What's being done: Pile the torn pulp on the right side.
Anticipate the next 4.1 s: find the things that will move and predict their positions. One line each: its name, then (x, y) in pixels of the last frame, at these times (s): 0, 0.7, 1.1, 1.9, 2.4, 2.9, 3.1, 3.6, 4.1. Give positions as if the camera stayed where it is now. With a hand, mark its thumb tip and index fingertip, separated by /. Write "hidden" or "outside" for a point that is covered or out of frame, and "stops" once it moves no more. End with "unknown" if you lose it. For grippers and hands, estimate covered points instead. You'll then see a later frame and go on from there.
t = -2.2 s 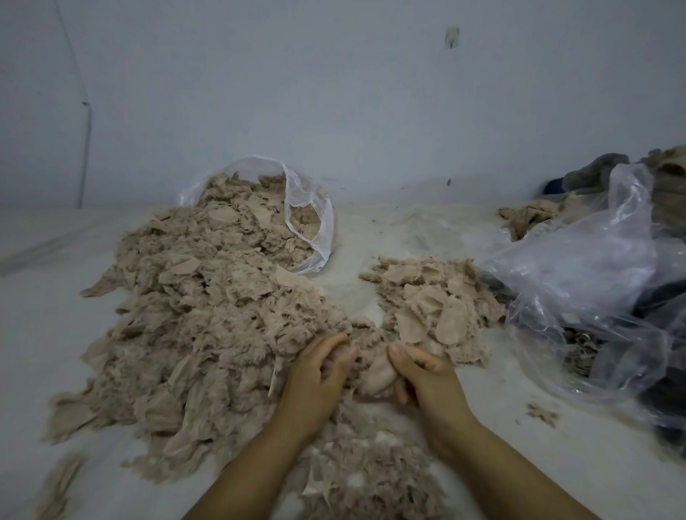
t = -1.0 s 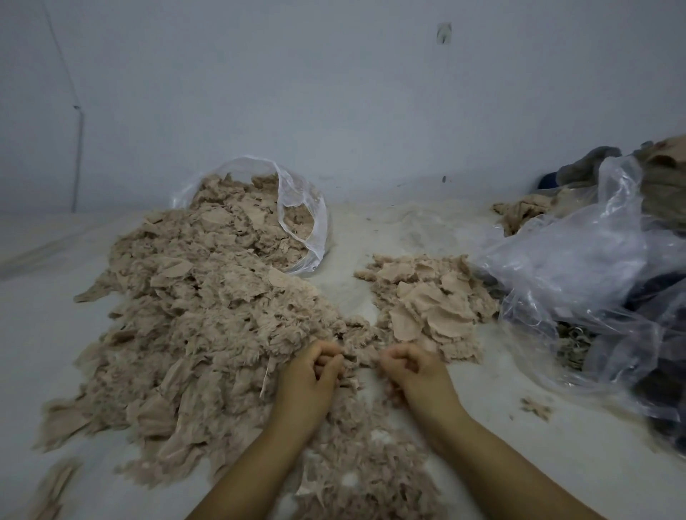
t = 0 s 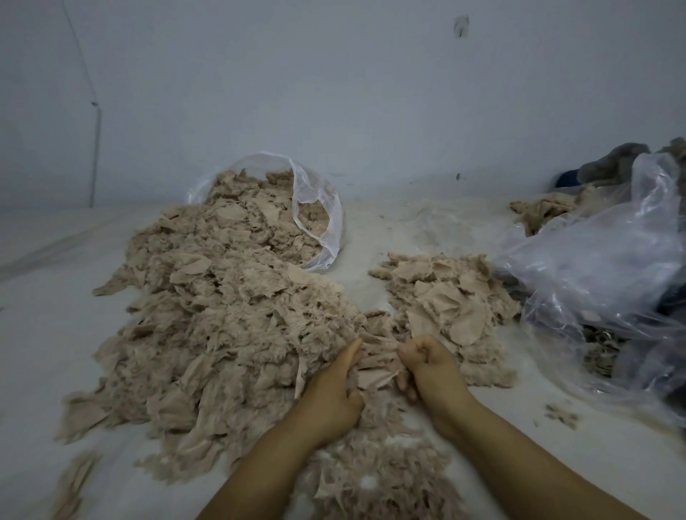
beige pulp piece: (377, 365) (380, 360) (368, 367) (374, 378) (434, 311) hidden hidden hidden hidden
beige pulp piece: hidden hidden hidden hidden hidden hidden hidden (351, 366) (380, 364)
left hand: (357, 391)/(362, 329) (361, 387)/(359, 331) (356, 354)/(360, 359) (363, 350)/(366, 367) (358, 349)/(356, 375) (356, 373)/(364, 332) (325, 368)/(357, 354) (342, 364)/(315, 376) (363, 363)/(367, 362)
right hand: (401, 344)/(403, 358) (391, 360)/(412, 372) (374, 367)/(384, 357) (380, 358)/(377, 366) (454, 312)/(442, 317) (357, 377)/(352, 374) (379, 342)/(375, 341) (360, 362)/(354, 362) (388, 350)/(394, 349)

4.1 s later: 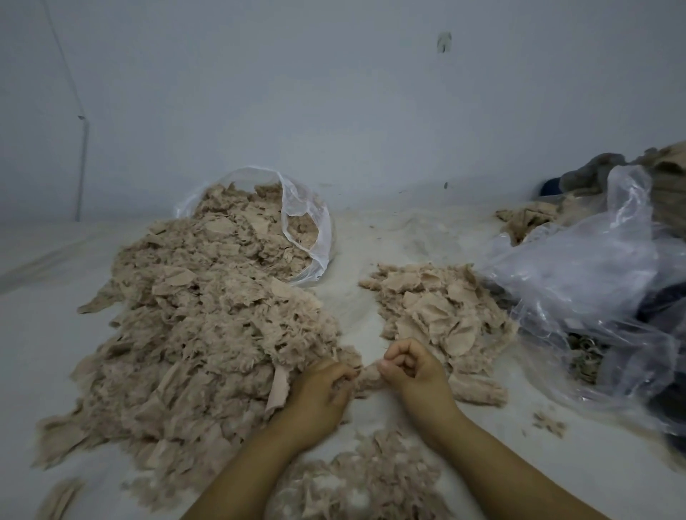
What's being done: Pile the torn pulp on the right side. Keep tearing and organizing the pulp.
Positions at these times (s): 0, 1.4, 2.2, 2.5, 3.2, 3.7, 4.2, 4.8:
beige pulp piece: (369, 377) (378, 373) (421, 318) hidden hidden hidden hidden hidden
beige pulp piece: hidden hidden hidden (350, 398) (372, 376) (371, 376) (385, 375) (339, 365)
left hand: (353, 376)/(356, 375) (348, 366)/(352, 387) (337, 364)/(340, 377) (344, 373)/(355, 376) (356, 372)/(366, 341) (351, 367)/(353, 384) (346, 350)/(345, 374) (326, 347)/(337, 354)
right hand: (376, 363)/(383, 362) (381, 354)/(381, 363) (419, 327)/(416, 330) (349, 389)/(350, 350) (354, 387)/(359, 367) (362, 376)/(369, 342) (385, 349)/(385, 360) (356, 414)/(351, 398)

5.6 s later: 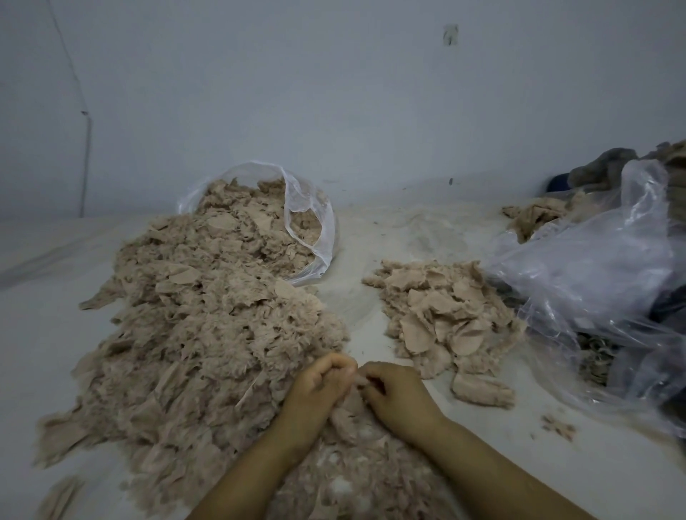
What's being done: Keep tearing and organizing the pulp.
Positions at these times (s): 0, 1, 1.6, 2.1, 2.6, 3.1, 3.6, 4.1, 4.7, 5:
beige pulp piece: (354, 391) (362, 388) (379, 371) (413, 316) stops
beige pulp piece: hidden hidden hidden hidden (352, 413) (353, 398) (365, 381) (363, 389) (371, 372) (362, 378)
left hand: (360, 364)/(361, 372) (351, 368)/(356, 394) (362, 375)/(362, 372) (367, 376)/(360, 380) (353, 373)/(349, 355) (343, 365)/(354, 372) (347, 357)/(348, 367) (341, 357)/(349, 368) (380, 385)/(372, 351) (347, 359)/(364, 363)
right hand: (361, 381)/(346, 370) (374, 364)/(369, 375) (386, 350)/(392, 368) (424, 322)/(411, 318) (358, 391)/(360, 392) (353, 383)/(373, 392) (371, 367)/(380, 370) (362, 375)/(375, 377) (381, 359)/(363, 352) (358, 386)/(359, 362)

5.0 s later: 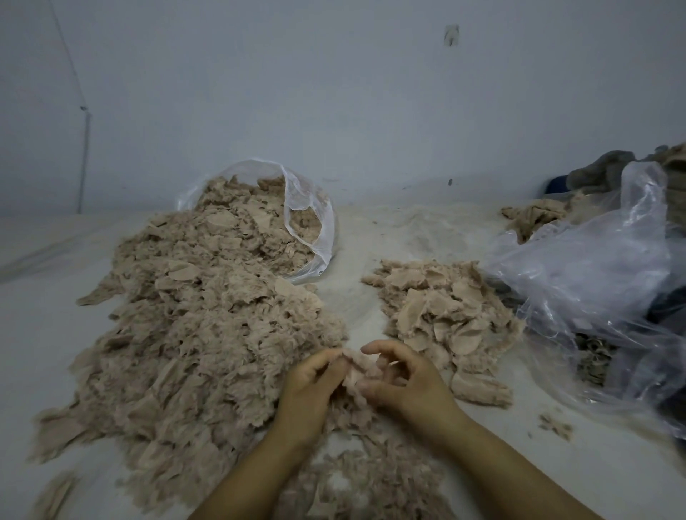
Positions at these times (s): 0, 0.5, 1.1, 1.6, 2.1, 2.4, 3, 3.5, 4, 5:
beige pulp piece: (361, 377) (362, 389) (355, 379) (420, 291) hidden hidden hidden hidden hidden hidden
beige pulp piece: hidden hidden hidden hidden (387, 376) (369, 393) (368, 390) (369, 411) (366, 417) (411, 315)
left hand: (346, 358)/(363, 362) (354, 362)/(362, 372) (339, 350)/(352, 361) (337, 357)/(348, 365) (360, 386)/(370, 366) (361, 373)/(367, 375) (374, 369)/(363, 354) (382, 403)/(365, 383) (374, 404)/(360, 370) (329, 352)/(337, 381)
right hand: (357, 385)/(359, 361) (360, 365)/(366, 377) (366, 370)/(361, 360) (427, 320)/(437, 288) (379, 353)/(391, 365) (351, 393)/(359, 385) (391, 384)/(384, 377) (367, 372)/(371, 368) (365, 378)/(363, 379) (428, 323)/(420, 318)

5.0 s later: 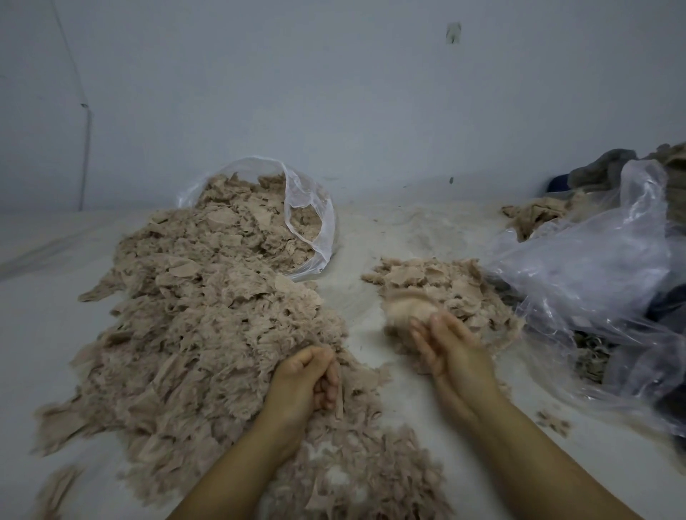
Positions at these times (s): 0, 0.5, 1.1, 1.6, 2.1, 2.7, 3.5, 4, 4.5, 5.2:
beige pulp piece: hidden hidden (358, 375) (364, 377) (363, 376) (367, 393) (370, 367) (375, 371) (374, 377) (388, 369)
left hand: (328, 349)/(336, 377) (349, 371)/(354, 357) (356, 382)/(343, 403) (358, 384)/(360, 341) (347, 383)/(345, 398) (360, 386)/(370, 354) (378, 379)/(386, 371) (362, 376)/(353, 396) (351, 365)/(350, 386) (347, 350)/(346, 380)
right hand: (427, 321)/(419, 315) (370, 368)/(371, 378) (358, 375)/(370, 354) (369, 372)/(369, 352) (386, 356)/(379, 359) (364, 367)/(370, 368) (377, 371)/(377, 357) (379, 347)/(372, 366) (383, 346)/(369, 377) (388, 342)/(389, 355)

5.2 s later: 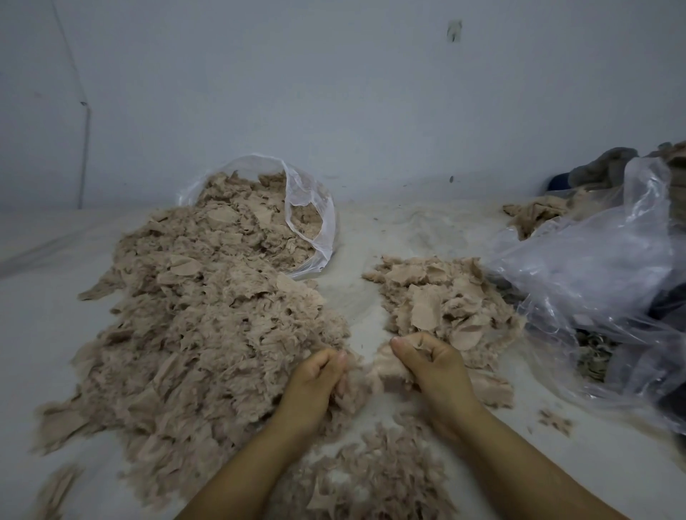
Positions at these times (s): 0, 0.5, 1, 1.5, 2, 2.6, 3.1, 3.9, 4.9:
beige pulp piece: (390, 367) (388, 369) (390, 370) (425, 302) (433, 307) stops
beige pulp piece: hidden hidden hidden hidden (357, 397) (364, 375) (368, 386) (388, 358) (387, 352)
left hand: (348, 348)/(348, 378) (364, 374)/(369, 384) (364, 379)/(365, 392) (331, 374)/(356, 371) (385, 404)/(368, 391) (353, 374)/(370, 361) (355, 364)/(362, 385) (340, 340)/(351, 379) (378, 372)/(373, 391)
right hand: (390, 340)/(390, 353) (386, 340)/(389, 349) (389, 342)/(390, 351) (429, 314)/(418, 308) (364, 386)/(363, 387) (364, 364)/(374, 366) (368, 365)/(384, 371) (385, 348)/(393, 357) (368, 352)/(372, 356)

